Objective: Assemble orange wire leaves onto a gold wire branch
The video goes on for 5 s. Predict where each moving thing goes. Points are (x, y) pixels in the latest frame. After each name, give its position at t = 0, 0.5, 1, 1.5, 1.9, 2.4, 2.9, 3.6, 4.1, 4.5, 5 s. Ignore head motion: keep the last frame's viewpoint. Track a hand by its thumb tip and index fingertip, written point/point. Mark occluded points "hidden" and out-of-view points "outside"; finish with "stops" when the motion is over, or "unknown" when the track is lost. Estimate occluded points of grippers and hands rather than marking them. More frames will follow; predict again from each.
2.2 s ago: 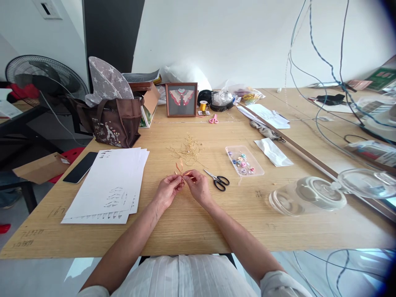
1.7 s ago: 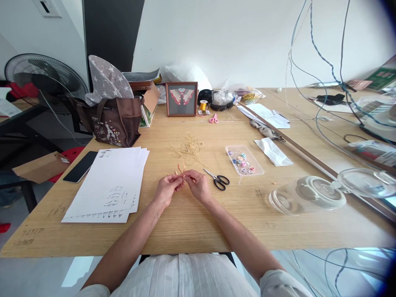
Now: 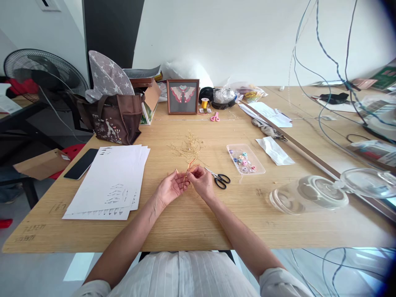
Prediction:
gold wire sprig with orange leaves: (189, 168) (188, 168) (185, 169) (188, 168) (189, 168) (187, 168) (181, 169) (177, 170) (177, 168) stops
left hand: (180, 172)/(184, 176) (186, 177)/(187, 178) (188, 179)/(185, 181) (184, 176)/(186, 179) (185, 178)/(187, 180) (187, 179)/(187, 179) (184, 175)/(183, 177) stops
right hand: (187, 173)/(189, 175) (186, 174)/(188, 176) (185, 175)/(187, 179) (186, 174)/(187, 175) (187, 175)/(188, 176) (187, 175)/(187, 177) (185, 174)/(184, 172) (183, 176)/(183, 179) (181, 177)/(180, 179) (180, 179)/(180, 179) (183, 174)/(182, 181)

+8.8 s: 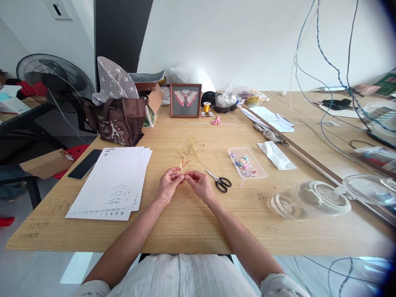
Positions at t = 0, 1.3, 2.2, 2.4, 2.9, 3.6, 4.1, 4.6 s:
left hand: (185, 176)/(181, 170) (182, 175)/(180, 172) (167, 181)/(169, 181) (167, 181)/(170, 181) (177, 173)/(175, 172) (181, 174)/(178, 173) (184, 175)/(184, 173) (188, 180)/(187, 175)

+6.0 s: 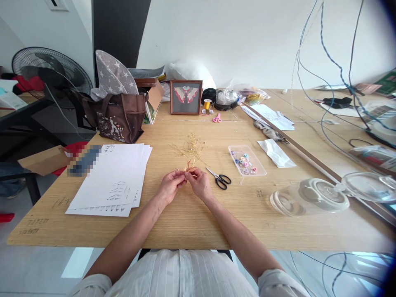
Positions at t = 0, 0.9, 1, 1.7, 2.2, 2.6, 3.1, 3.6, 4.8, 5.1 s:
gold wire sprig with orange leaves: (189, 167) (189, 166) (189, 165) (191, 165) (192, 165) (190, 165) (188, 165) (188, 164) (181, 164) (180, 164)

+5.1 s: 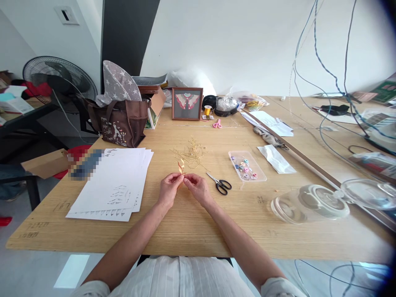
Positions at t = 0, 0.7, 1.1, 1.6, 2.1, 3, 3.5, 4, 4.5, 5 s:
gold wire sprig with orange leaves: (181, 168) (181, 173) (179, 175) (181, 175) (192, 165) (190, 166) (188, 167) (185, 165) (180, 167) (184, 169)
left hand: (184, 176)/(183, 176) (184, 176)/(183, 176) (174, 169)/(179, 167) (169, 168)/(173, 167) (180, 183)/(178, 184) (182, 174)/(181, 177) (184, 177)/(183, 175) (180, 177)/(179, 173) (185, 177)/(185, 178) (187, 179)/(186, 180)
right hand: (183, 179)/(182, 180) (184, 178)/(185, 186) (181, 183)/(183, 191) (183, 180)/(186, 188) (191, 173)/(192, 180) (189, 175)/(190, 182) (190, 175)/(189, 181) stops

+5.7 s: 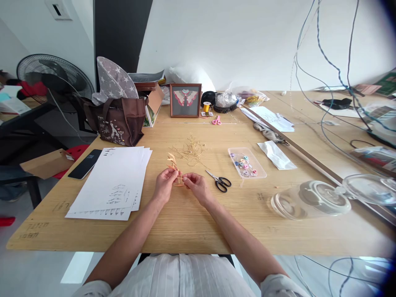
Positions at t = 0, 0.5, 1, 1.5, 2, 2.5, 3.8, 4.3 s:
gold wire sprig with orange leaves: (173, 163) (164, 162) (174, 161) (174, 162) (170, 162) (181, 165) (183, 167) (184, 167)
left hand: (179, 172)/(178, 173) (169, 168)/(168, 168) (172, 170)/(170, 167) (175, 172)/(173, 170) (175, 171)/(172, 170) (181, 174)/(179, 172) (184, 177)/(184, 175) (185, 177)/(183, 176)
right hand: (183, 177)/(183, 179) (180, 173)/(179, 175) (179, 169)/(178, 169) (178, 170)/(179, 171) (187, 169)/(186, 169) (188, 174)/(187, 173) (187, 175)/(187, 175) (184, 177)/(183, 179)

